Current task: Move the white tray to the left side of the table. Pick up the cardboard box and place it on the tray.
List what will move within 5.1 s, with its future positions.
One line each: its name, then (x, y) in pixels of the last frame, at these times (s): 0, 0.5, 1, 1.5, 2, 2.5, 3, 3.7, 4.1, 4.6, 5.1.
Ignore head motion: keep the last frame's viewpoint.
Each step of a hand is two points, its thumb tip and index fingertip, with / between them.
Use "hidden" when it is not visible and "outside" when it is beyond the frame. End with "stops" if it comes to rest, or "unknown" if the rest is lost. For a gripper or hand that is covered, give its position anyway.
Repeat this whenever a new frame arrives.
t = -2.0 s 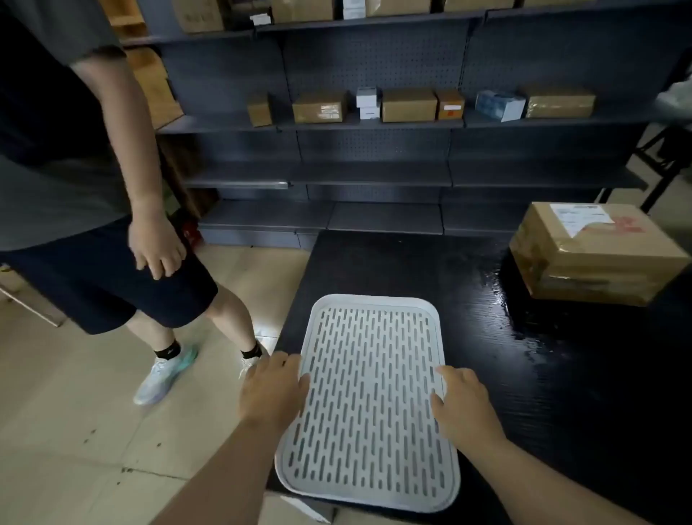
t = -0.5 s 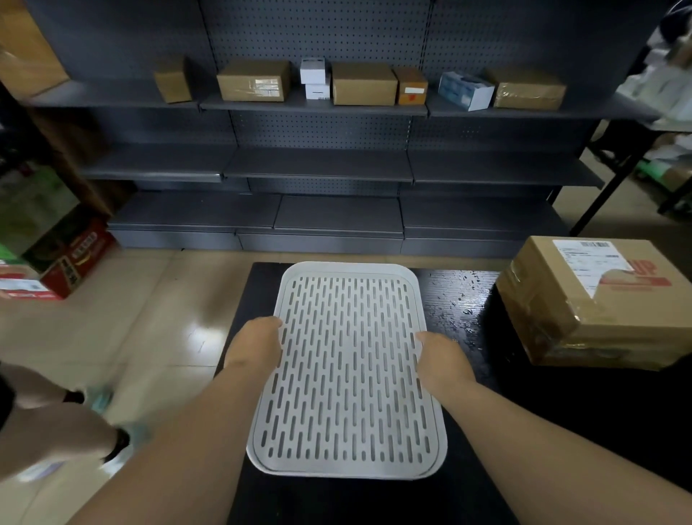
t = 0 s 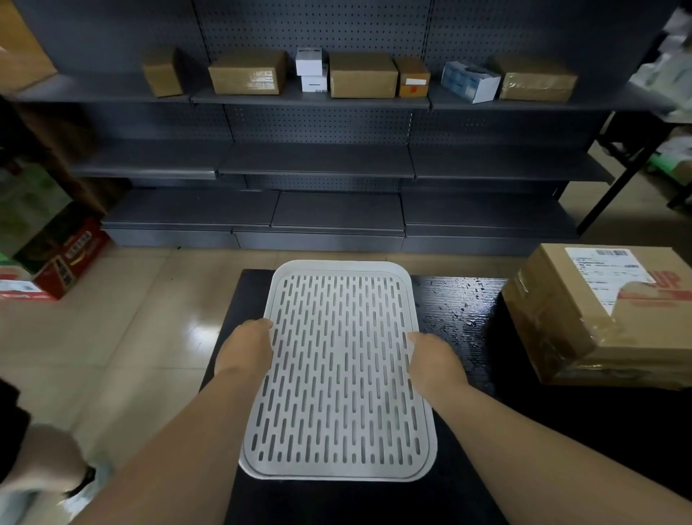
white slotted tray: (341, 363) (346, 382) stops
cardboard box with red print and shipping label: (608, 314) (608, 314) (608, 314) (608, 314) (610, 313) (601, 312) (635, 279) outside outside outside outside
left hand: (258, 333)/(268, 329) (302, 338)/(290, 333) (399, 426)/(371, 403) (580, 387)/(531, 364) (613, 323)/(561, 306) (593, 297)/(615, 318) (638, 271)/(643, 283) outside outside outside outside/(664, 275)
right hand: (420, 352)/(406, 341) (431, 365)/(425, 355) (540, 470)/(536, 424) outside outside outside outside outside outside outside outside

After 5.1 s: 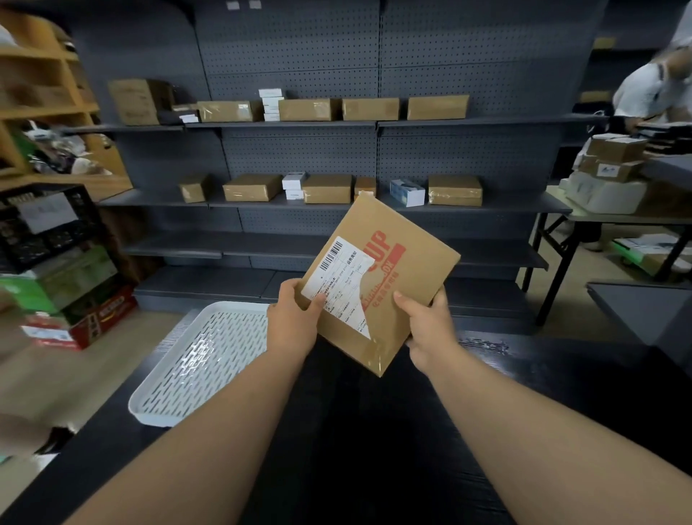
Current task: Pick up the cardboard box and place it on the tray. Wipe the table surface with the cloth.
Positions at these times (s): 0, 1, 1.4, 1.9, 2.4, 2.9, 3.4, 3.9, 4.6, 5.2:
cardboard box with red print and shipping label: (376, 284) (224, 315) (223, 325) (226, 321) (229, 321) stops
left hand: (322, 290)/(305, 279) (171, 296)/(178, 303) (174, 306)/(184, 308) (187, 313)/(189, 307) (192, 334)/(190, 306) (191, 331)/(187, 306) (197, 314)/(201, 307) (337, 388)/(330, 379) (543, 479)/(531, 458) outside
right hand: (392, 294)/(416, 273) (253, 299)/(246, 295) (250, 311)/(247, 303) (215, 319)/(242, 297) (223, 339)/(254, 303) (227, 334)/(254, 303) (274, 329)/(280, 324) (424, 401)/(425, 386) outside outside

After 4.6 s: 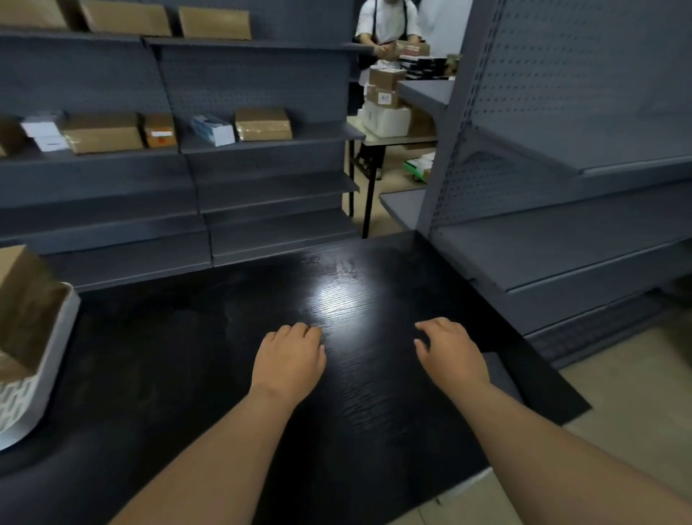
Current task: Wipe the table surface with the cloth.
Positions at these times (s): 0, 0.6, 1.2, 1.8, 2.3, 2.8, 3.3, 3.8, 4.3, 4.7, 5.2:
dark gray folded cloth: (500, 379) (492, 383) hidden hidden (341, 327) (202, 317) (261, 288) (208, 290) (116, 309) (280, 284) (286, 355)
left hand: (324, 338)/(319, 329) (418, 348)/(405, 337) unknown
right hand: (416, 335)/(417, 316) (481, 375)/(467, 355) unknown

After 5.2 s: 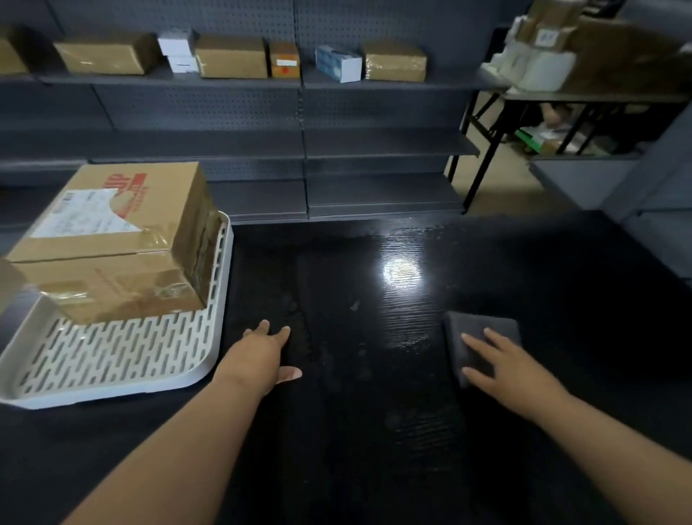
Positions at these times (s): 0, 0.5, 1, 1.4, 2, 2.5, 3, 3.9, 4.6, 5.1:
dark gray folded cloth: (484, 346) (406, 387) (342, 323) (342, 338) (366, 420) (347, 435) (432, 365) (382, 284) (277, 258) (458, 254)
right hand: (460, 369)/(462, 331) (395, 423)/(385, 371) (329, 342)/(318, 311) (330, 361)/(318, 326) (356, 472)/(340, 427) (329, 473)/(319, 426) (408, 381)/(407, 342) (357, 297)/(358, 271) (258, 274)/(254, 251) (424, 256)/(439, 245)

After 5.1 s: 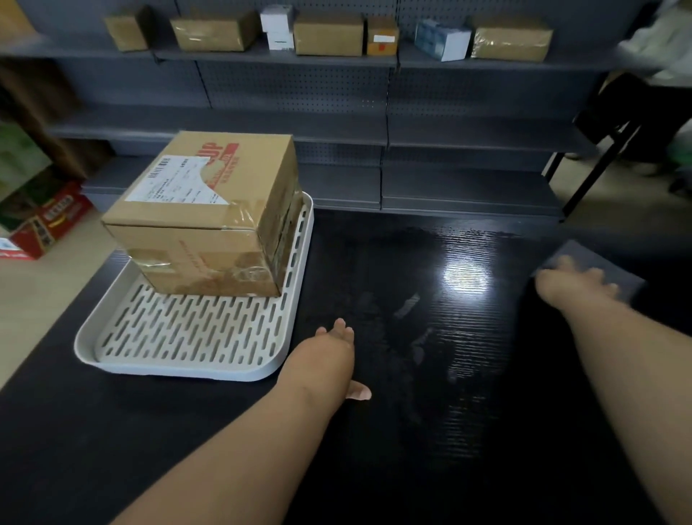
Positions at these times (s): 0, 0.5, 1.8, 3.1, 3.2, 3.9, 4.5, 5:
dark gray folded cloth: (589, 276) (507, 331) (691, 367) (531, 246) (606, 245) outside (614, 421) (622, 468)
left hand: (367, 387)/(350, 317) (354, 394)/(339, 325) (514, 352)/(495, 320) (531, 337)/(512, 308) (531, 337)/(513, 309) (527, 335)/(510, 309) (521, 349)/(497, 318) (520, 370)/(495, 337)
right hand: (540, 272)/(559, 261) (487, 347)/(481, 313) (639, 363)/(640, 330) (519, 254)/(507, 232) (579, 247)/(576, 228) (659, 321)/(653, 294) (590, 448)/(554, 411) outside/(571, 468)

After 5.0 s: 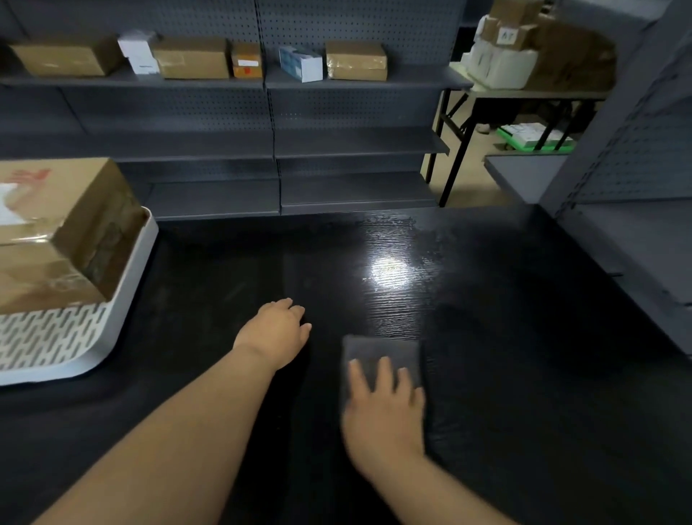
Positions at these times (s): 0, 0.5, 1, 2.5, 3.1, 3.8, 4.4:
dark gray folded cloth: (382, 377) (379, 408) (361, 438) (409, 229) (325, 232) (247, 306) (267, 271)
left hand: (309, 322)/(301, 303) (297, 334)/(290, 321) (294, 341)/(292, 316) (289, 297)/(291, 283) (285, 300)/(291, 282) (200, 314)/(194, 307) (187, 301)/(194, 285)
right hand: (345, 426)/(353, 387) (341, 466)/(347, 428) (333, 484)/(337, 441) (381, 234)/(389, 221) (301, 240)/(302, 224) (231, 320)/(225, 295) (250, 279)/(254, 262)

